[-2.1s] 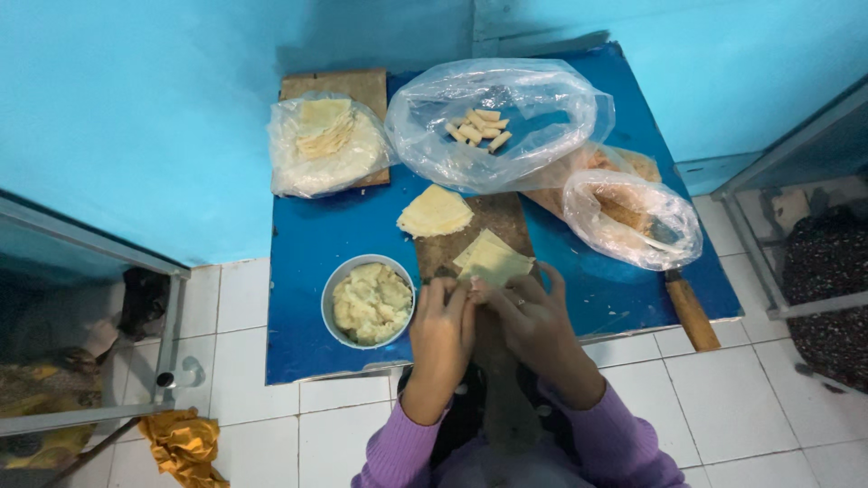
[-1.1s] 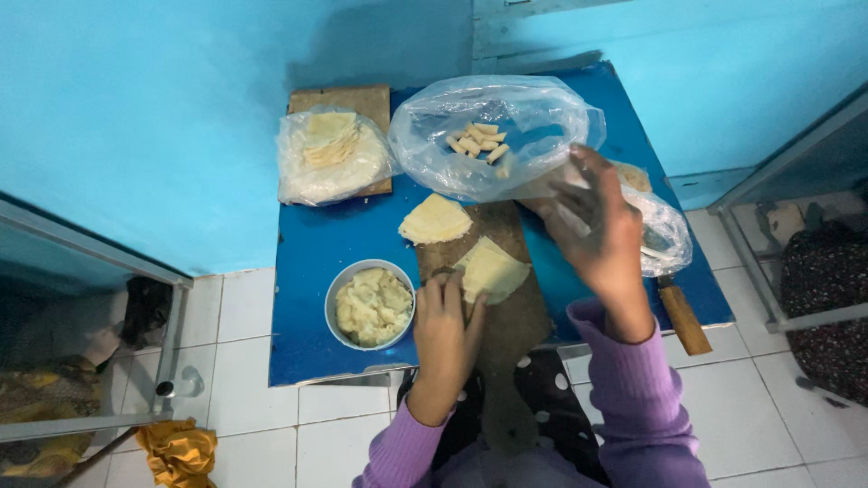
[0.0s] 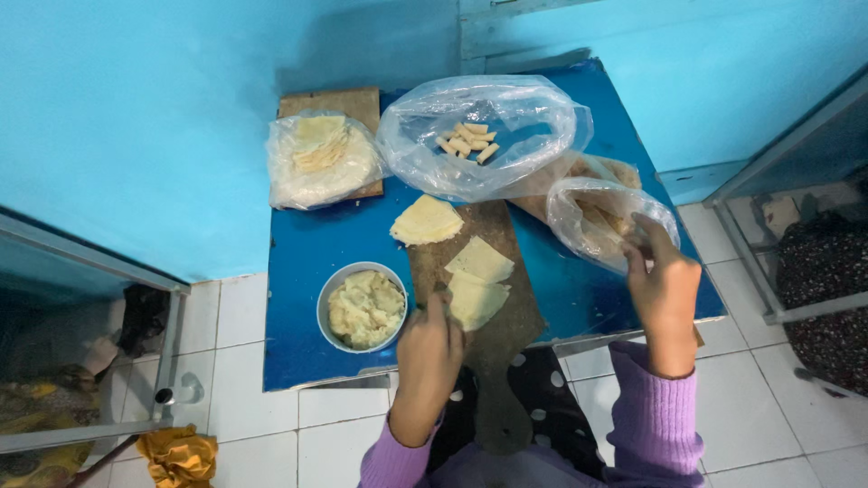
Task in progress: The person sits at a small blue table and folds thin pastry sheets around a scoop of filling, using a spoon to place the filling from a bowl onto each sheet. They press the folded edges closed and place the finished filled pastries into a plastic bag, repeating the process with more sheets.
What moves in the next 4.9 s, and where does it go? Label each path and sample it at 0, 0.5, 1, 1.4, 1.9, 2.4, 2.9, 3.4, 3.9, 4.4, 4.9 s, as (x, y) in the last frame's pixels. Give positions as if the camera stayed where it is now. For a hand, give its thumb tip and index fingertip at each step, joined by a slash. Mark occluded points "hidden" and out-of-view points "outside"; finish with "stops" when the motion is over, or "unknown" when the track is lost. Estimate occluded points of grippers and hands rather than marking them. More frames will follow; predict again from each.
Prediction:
small plastic spoon: hidden (634, 234) (658, 251) (512, 307) (491, 317) (636, 229) (622, 237) stops
thin pastry sheet: (475, 301) (473, 304) (477, 307) (475, 309) (473, 312) (476, 316) (480, 319) (476, 313) (474, 314) (467, 301) (464, 310)
left hand: (452, 323)/(445, 299) (450, 313)/(442, 293) (451, 315)/(446, 292) (451, 321)/(443, 298) (453, 318)/(442, 297) (450, 329)/(456, 317) (465, 327)/(462, 318) stops
right hand: (629, 245)/(638, 218) (638, 235)/(646, 213) (702, 259)/(712, 241) (547, 308)/(552, 290) (538, 337)/(542, 333) (667, 240)/(698, 221) (508, 326)/(509, 292) (488, 328)/(494, 297) (488, 343)/(486, 307) (487, 334)/(489, 292) (483, 327)/(477, 303)

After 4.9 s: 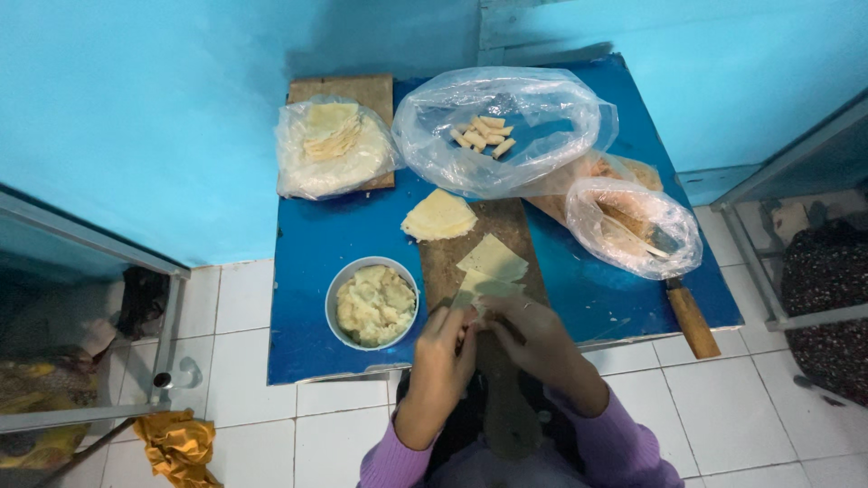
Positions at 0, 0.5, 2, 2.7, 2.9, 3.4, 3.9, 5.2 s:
small plastic spoon: (640, 240) (640, 240) (640, 240) (640, 240) (640, 240) (639, 232) (639, 226) (522, 313)
thin pastry sheet: (473, 309) (475, 315) (470, 290) (489, 307) (523, 269) hidden hidden hidden
thin pastry sheet: (494, 287) (494, 287) (494, 287) (494, 287) (494, 287) (494, 287) (500, 294) (497, 322)
left hand: (471, 331)/(470, 318) (473, 336)/(474, 321) (468, 309)/(457, 270) (494, 320)/(473, 279) (484, 320)/(469, 287) (473, 311)/(460, 289) (479, 310)/(481, 295) (465, 329)/(451, 289)
right hand: (491, 326)/(486, 302) (488, 330)/(482, 306) (486, 306)/(475, 271) (504, 318)/(493, 269) (531, 276)/(526, 222) (653, 244)/(674, 226) (649, 231)/(660, 216) (564, 312)/(571, 301)

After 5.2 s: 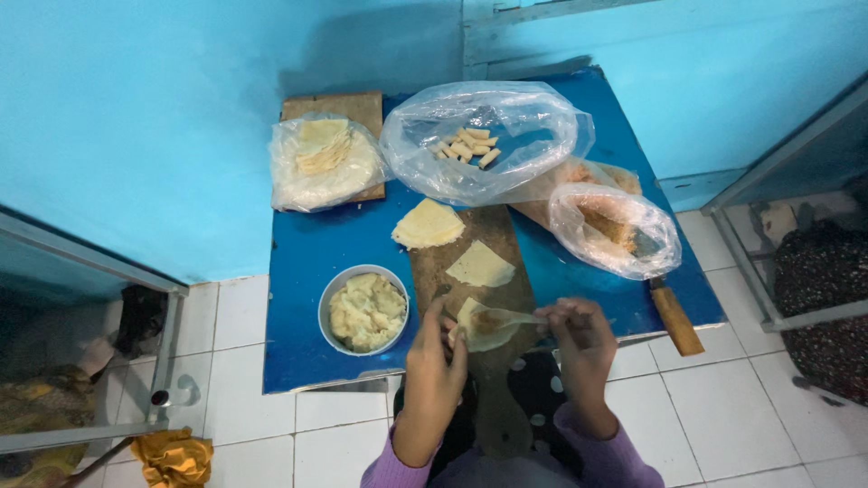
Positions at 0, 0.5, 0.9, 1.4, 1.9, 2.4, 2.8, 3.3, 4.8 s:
small plastic spoon: (513, 317) (502, 326) (643, 245) (626, 238) stops
left hand: (457, 334)/(442, 295) (458, 334)/(439, 293) (459, 345)/(434, 297) (462, 341)/(468, 314) (473, 343)/(469, 314) (472, 347)/(463, 313) (468, 344)/(468, 333) (467, 351)/(472, 339) (466, 337)/(468, 319)
right hand: (554, 316)/(560, 304) (555, 344)/(557, 343) (670, 255)/(678, 243) (511, 334)/(514, 299) (503, 326)/(509, 295) (500, 334)/(517, 295) (502, 335)/(522, 293) (490, 338)/(502, 313) (494, 331)/(493, 309)

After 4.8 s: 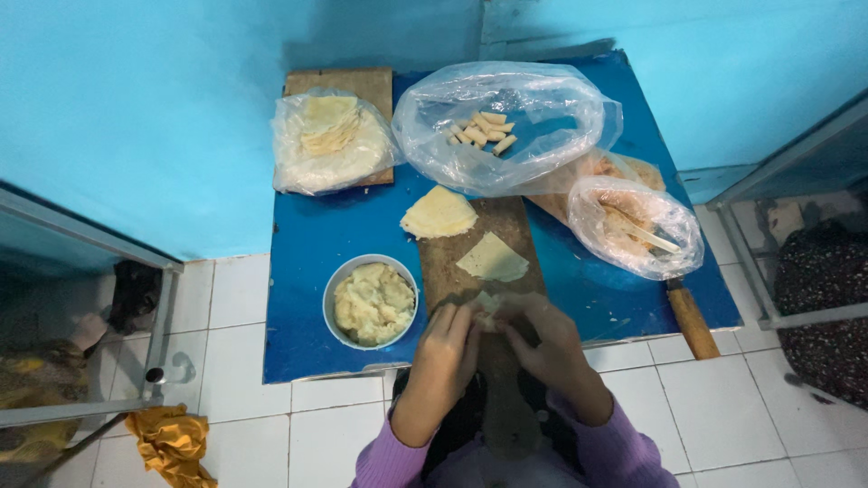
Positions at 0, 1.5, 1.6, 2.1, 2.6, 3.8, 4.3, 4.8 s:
small plastic spoon: (648, 236) (648, 236) (648, 236) (648, 236) (648, 236) (637, 232) (634, 225) (669, 244)
thin pastry sheet: (486, 310) (475, 295) (477, 294) (474, 287) (479, 300) hidden hidden hidden
thin pastry sheet: (492, 259) (492, 259) (492, 259) (492, 259) (492, 259) (498, 257) (491, 300) (483, 323)
left hand: (473, 331)/(477, 314) (470, 309)/(474, 300) (472, 310)/(471, 296) (470, 299)/(468, 285) (482, 312)/(466, 283) (479, 255)/(468, 250) (473, 312)/(460, 274) (462, 334)/(457, 304)
right hand: (502, 326)/(502, 304) (495, 318)/(478, 287) (497, 313)/(478, 284) (495, 302)/(478, 275) (495, 311)/(502, 257) (650, 233)/(663, 228) (636, 229)/(650, 224) (689, 243)/(712, 241)

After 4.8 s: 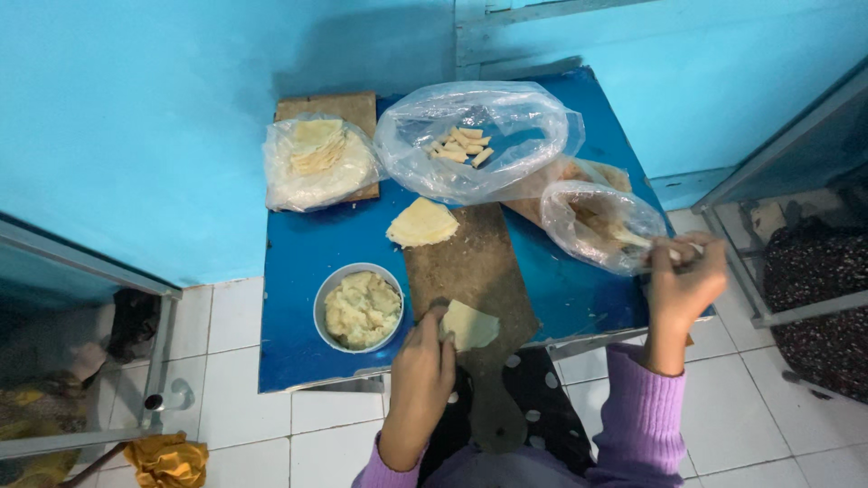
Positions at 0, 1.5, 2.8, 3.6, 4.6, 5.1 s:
small plastic spoon: (643, 243) (485, 313) (627, 240) stops
left hand: (450, 337)/(444, 308) (453, 331)/(445, 312) (449, 335)/(444, 316) (461, 338)/(456, 321) (461, 345)/(461, 324) (460, 357)/(461, 329)
right hand: (661, 240)/(682, 238) (526, 317)/(539, 313) (615, 272)/(655, 252) (498, 323)/(509, 278) (476, 345)/(476, 299) (490, 342)/(470, 322)

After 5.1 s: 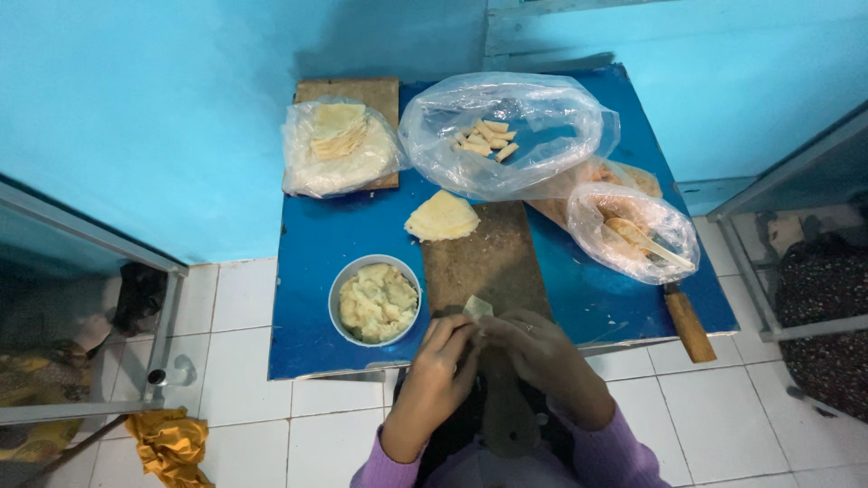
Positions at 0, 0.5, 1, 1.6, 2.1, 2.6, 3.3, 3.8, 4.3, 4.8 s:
thin pastry sheet: (477, 312) (478, 313) (478, 309) (476, 306) (471, 302) (470, 297) (472, 295) (514, 260) hidden hidden
left hand: (472, 356)/(475, 328) (470, 343)/(476, 329) (469, 332)/(473, 320) (468, 327)/(475, 311) (467, 318)/(467, 313) (466, 312)/(465, 305) (470, 331)/(459, 304) (493, 350)/(478, 324) (512, 357)/(505, 335) (498, 354)/(487, 325)
right hand: (503, 342)/(484, 321) (494, 337)/(491, 318) (494, 329)/(482, 305) (486, 318)/(479, 293) (486, 328)/(476, 298) (488, 311)/(474, 280) (484, 303)/(487, 253) (529, 263)/(511, 201) (428, 249)/(400, 192) (468, 235)/(464, 166)

